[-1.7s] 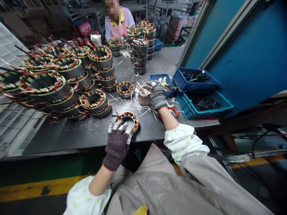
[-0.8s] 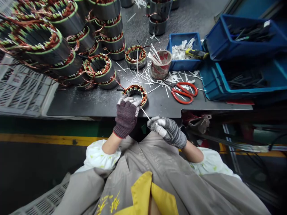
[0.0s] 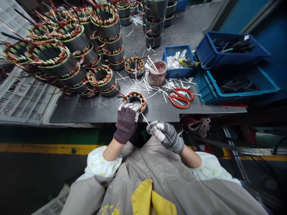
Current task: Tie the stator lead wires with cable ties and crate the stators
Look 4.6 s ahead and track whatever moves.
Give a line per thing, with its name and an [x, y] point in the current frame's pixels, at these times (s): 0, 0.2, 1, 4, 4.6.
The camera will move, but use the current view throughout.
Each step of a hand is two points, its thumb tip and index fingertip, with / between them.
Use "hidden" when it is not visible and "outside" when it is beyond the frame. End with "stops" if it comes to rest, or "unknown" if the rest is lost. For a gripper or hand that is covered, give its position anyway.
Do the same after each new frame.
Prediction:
copper-wound stator: [135, 103] [135, 103] [135, 102] [142, 107] [138, 104]
red-handled scissors: [178, 97] [178, 97] [178, 97] [177, 103] [186, 96]
white cable tie: [145, 118] [145, 119] [144, 117] [158, 121] [137, 104]
left hand: [137, 113]/[139, 109] [137, 113]/[139, 108] [137, 112]/[139, 108] [143, 118]/[144, 115] [134, 112]/[133, 106]
right hand: [155, 131]/[149, 133] [154, 130]/[149, 133] [154, 129]/[149, 133] [173, 83]/[165, 87] [181, 101]/[180, 98]

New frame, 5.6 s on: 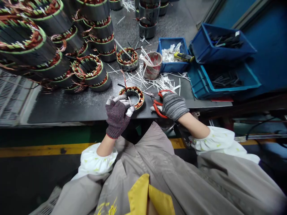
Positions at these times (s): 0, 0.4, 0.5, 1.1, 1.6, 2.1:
copper-wound stator: [132, 99] [131, 99] [131, 99] [131, 100] [77, 60] [78, 59]
red-handled scissors: [159, 102] [160, 109] [157, 111] [172, 91] [178, 89] [178, 89]
left hand: [132, 107]/[132, 108] [124, 103]/[125, 99] [122, 102]/[123, 98] [140, 112]/[136, 107] [104, 76]/[93, 70] [131, 60]/[127, 49]
right hand: [152, 106]/[159, 96] [153, 115]/[157, 103] [152, 118]/[154, 105] [165, 95]/[168, 87] [150, 107]/[147, 103] [150, 105]/[148, 102]

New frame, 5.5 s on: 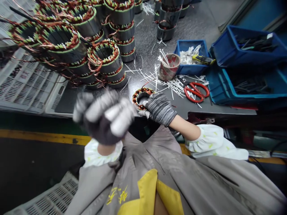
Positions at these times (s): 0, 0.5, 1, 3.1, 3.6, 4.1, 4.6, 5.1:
copper-wound stator: [143, 100] [145, 100] [141, 101] [147, 101] [147, 101] [147, 101] [146, 95] [144, 94]
right hand: [138, 112]/[144, 106] [141, 111]/[144, 105] [125, 106]/[126, 99] unknown

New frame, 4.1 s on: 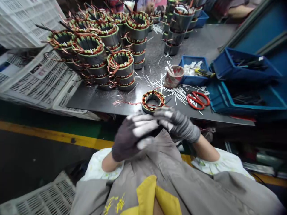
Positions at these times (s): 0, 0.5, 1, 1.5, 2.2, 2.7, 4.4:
copper-wound stator: [153, 102] [152, 98] stops
white cable tie: hidden hidden hidden hidden hidden [160, 110] [161, 94]
left hand: [145, 134]/[150, 119] [150, 106]/[149, 97] [151, 107]/[154, 99] [148, 104]/[151, 102] [152, 105]/[154, 101] [153, 105]/[153, 102] [155, 108]/[157, 104]
right hand: [157, 121]/[152, 120] [151, 107]/[154, 104] [148, 108]/[151, 109] unknown

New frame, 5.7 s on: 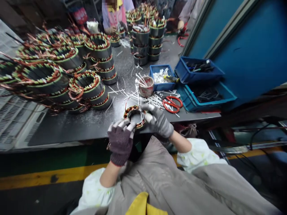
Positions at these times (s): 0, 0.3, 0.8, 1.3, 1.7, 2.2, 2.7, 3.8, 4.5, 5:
copper-wound stator: [135, 118] [134, 115] [129, 114] [129, 115] [127, 114] [126, 115] [126, 112] stops
white cable tie: [141, 113] [131, 118] [143, 112] hidden hidden hidden hidden hidden hidden hidden
white cable tie: hidden hidden hidden hidden hidden hidden [142, 120] [136, 118] [136, 115] [138, 104]
left hand: [132, 127]/[135, 122] [129, 126]/[131, 123] [129, 123]/[129, 123] [129, 124]/[131, 124] [129, 127]/[135, 123] [131, 126]/[134, 120] [130, 121]/[132, 117] [132, 118]/[125, 109] [131, 119]/[133, 115] [133, 120]/[134, 116]
right hand: [141, 113]/[136, 108] [135, 121]/[133, 120] [146, 103]/[141, 104] [134, 116]/[131, 117] [132, 114]/[132, 116] [140, 87]/[138, 85] [152, 140]/[148, 140] [138, 120]/[139, 120] [134, 118]/[137, 119] [134, 118]/[134, 119]

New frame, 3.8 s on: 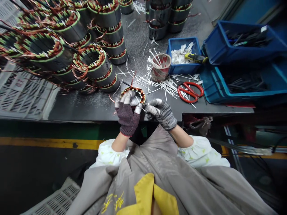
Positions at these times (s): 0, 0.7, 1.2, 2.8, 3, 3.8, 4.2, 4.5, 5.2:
white cable tie: [143, 106] [144, 103] [148, 90] [153, 94] [152, 95] hidden hidden hidden hidden
white cable tie: hidden hidden hidden hidden hidden [163, 54] [149, 112] [148, 114] [142, 112]
left hand: [139, 105]/[132, 95] [139, 106]/[141, 102] [141, 108]/[143, 103] [129, 112]/[137, 110] [130, 115]/[136, 111] [136, 112]/[138, 108] [136, 111]/[139, 104] [136, 110]/[138, 105] [136, 111]/[137, 107]
right hand: [146, 109]/[147, 108] [142, 106]/[145, 107] [141, 106]/[141, 106] [137, 107]/[139, 106] [135, 107]/[137, 107] [162, 34]/[162, 38] [158, 126]/[153, 124] [160, 130]/[153, 132] [149, 122]/[142, 123]

